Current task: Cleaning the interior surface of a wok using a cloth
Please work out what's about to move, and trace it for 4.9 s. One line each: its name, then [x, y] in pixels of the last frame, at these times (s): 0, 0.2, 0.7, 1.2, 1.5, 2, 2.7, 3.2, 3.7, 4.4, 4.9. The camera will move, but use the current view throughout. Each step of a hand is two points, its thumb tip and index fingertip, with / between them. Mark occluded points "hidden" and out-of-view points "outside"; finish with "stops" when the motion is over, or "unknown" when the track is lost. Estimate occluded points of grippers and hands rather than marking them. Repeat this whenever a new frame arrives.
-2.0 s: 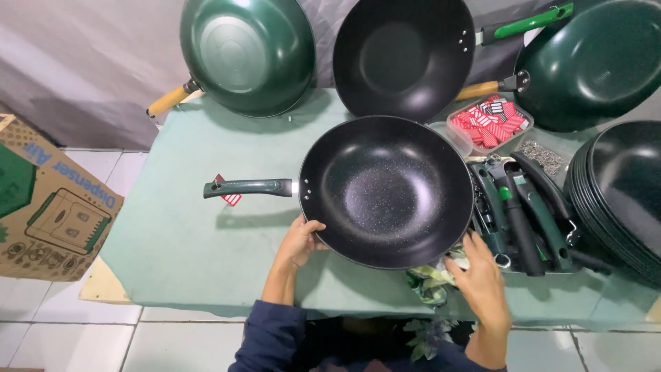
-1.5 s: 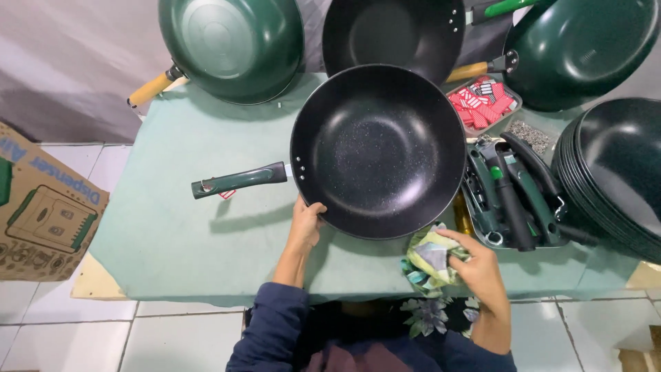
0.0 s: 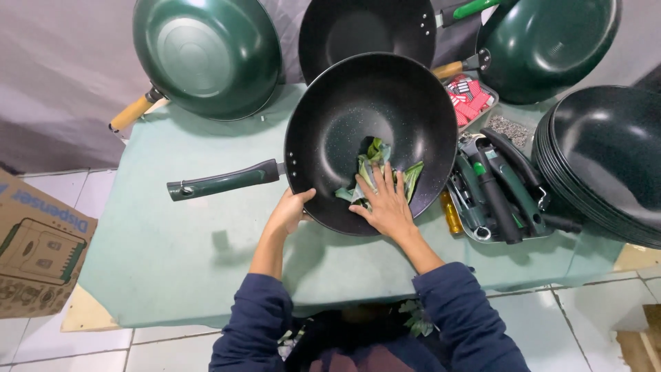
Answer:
green patterned cloth: [378, 174] [378, 174] [346, 187] [375, 158] [363, 164] [358, 169] [387, 136] [378, 107] [341, 144] [395, 129] [298, 118]
left hand: [317, 187]/[311, 180] [319, 201]/[312, 181] [311, 207]/[302, 191] [316, 205]/[313, 190] [316, 205]/[312, 190] [316, 203]/[312, 190] [316, 204]/[313, 188] [316, 205]/[314, 191] stops
right hand: [347, 207]/[357, 176] [346, 208]/[357, 177] [320, 218]/[323, 187] [346, 183]/[361, 150] [344, 194]/[347, 168] [347, 195]/[340, 174] [372, 158]/[374, 133] [363, 121]/[367, 96] [340, 169]/[326, 152] [379, 139]/[383, 116] [284, 141]/[288, 111]

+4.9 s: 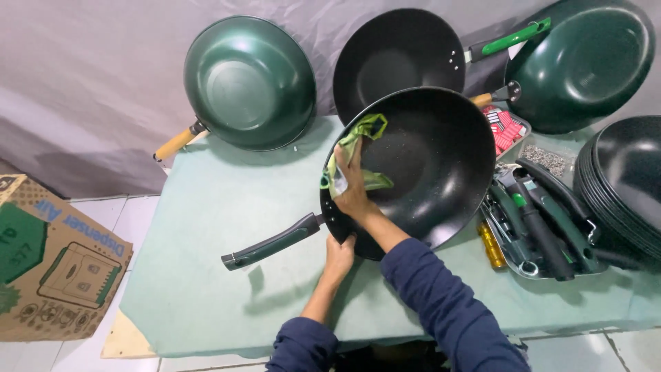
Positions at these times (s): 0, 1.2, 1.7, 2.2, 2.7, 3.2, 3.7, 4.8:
green patterned cloth: [353, 155] [368, 196] [371, 199] [355, 205] [353, 206] [353, 209] [354, 213] [353, 219]
right hand: [329, 175]/[335, 147] [359, 207]/[342, 190] [367, 210]/[345, 199] [350, 213]/[332, 202] [347, 217]/[335, 205] [347, 216]/[338, 204] [348, 222]/[339, 215] [350, 232]/[335, 222]

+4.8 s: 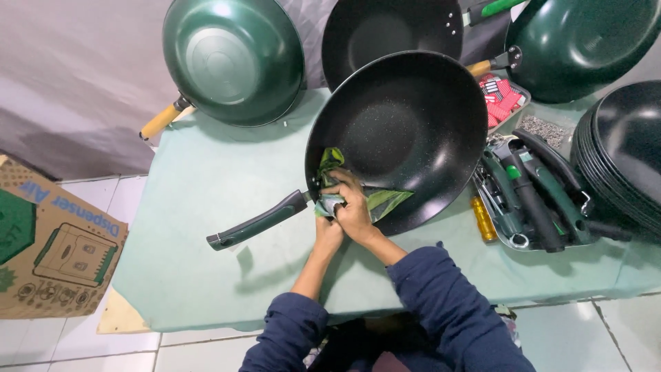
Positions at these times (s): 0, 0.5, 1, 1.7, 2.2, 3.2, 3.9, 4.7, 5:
green patterned cloth: [341, 188] [340, 188] [341, 187] [341, 189] [341, 189] [341, 189] [357, 187] [385, 194] [408, 150]
right hand: [338, 201]/[321, 191] [339, 202]/[323, 191] [337, 200]/[323, 191] [335, 199]/[326, 192] [338, 199]/[325, 191] [328, 196]/[325, 189] [351, 197]/[337, 172] [372, 190]/[371, 168] [418, 150]/[433, 123]

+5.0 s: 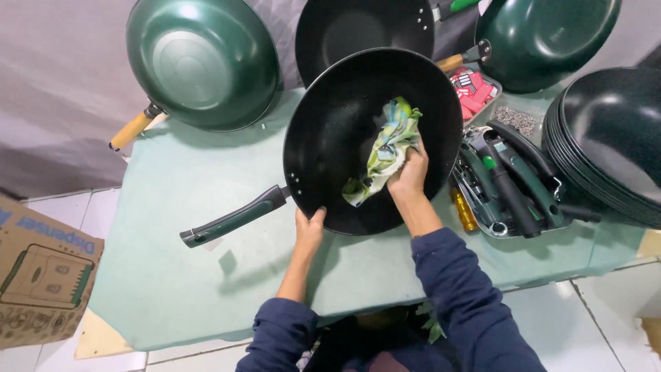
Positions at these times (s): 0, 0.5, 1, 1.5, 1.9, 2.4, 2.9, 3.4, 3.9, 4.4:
green patterned cloth: [387, 150] [368, 186] [413, 140] [414, 137] [343, 156] [345, 128] [393, 106] [311, 103] [428, 67] [313, 147]
right hand: [396, 150]/[409, 122] [371, 202]/[356, 183] [386, 161]/[400, 133] [395, 155]/[404, 133] [333, 176]/[334, 154] [329, 140]/[335, 125] [377, 114]/[383, 91] [298, 118]/[302, 94] [412, 76]/[435, 51] [300, 158]/[303, 134]

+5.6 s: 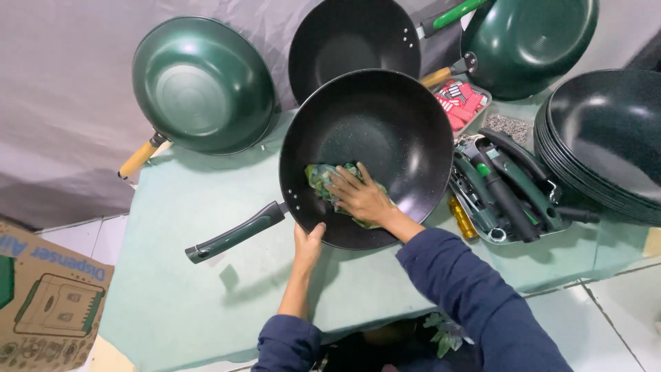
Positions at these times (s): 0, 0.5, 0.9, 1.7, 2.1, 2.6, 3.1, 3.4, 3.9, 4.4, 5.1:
green patterned cloth: [342, 187] [328, 156] [392, 168] [412, 138] [331, 127] [363, 116] [360, 147] [340, 148] [381, 131] [368, 186] [364, 203]
right hand: [335, 199]/[327, 180] [316, 172]/[317, 151] [377, 178]/[375, 158] [398, 150]/[395, 131] [315, 137]/[323, 117] [338, 122]/[350, 103] [348, 157]/[344, 135] [326, 159]/[321, 138] [362, 135]/[364, 113] [360, 200]/[351, 177] [354, 215]/[352, 191]

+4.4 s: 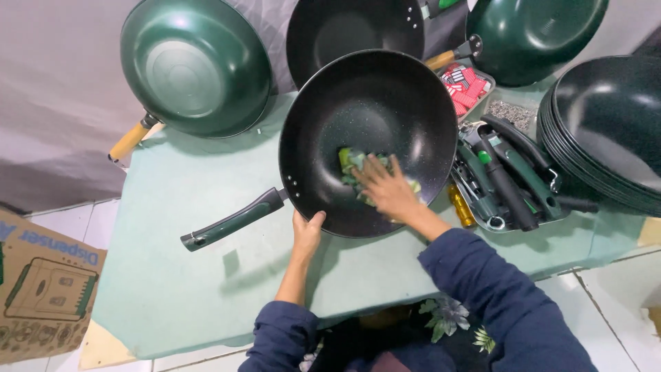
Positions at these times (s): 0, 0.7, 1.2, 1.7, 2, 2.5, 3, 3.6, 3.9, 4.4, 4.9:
green patterned cloth: [370, 175] [365, 192] [348, 199] [384, 174] [405, 152] [388, 135] [339, 60] [302, 104] [319, 119] [324, 133] [332, 164]
right hand: [361, 188]/[352, 164] [354, 204]/[352, 179] [338, 207]/[342, 182] [366, 184]/[375, 159] [384, 160]/[394, 138] [372, 137]/[380, 118] [319, 78]/[336, 43] [293, 124]/[302, 90] [302, 121]/[314, 93] [308, 135]/[310, 108] [317, 174]/[310, 151]

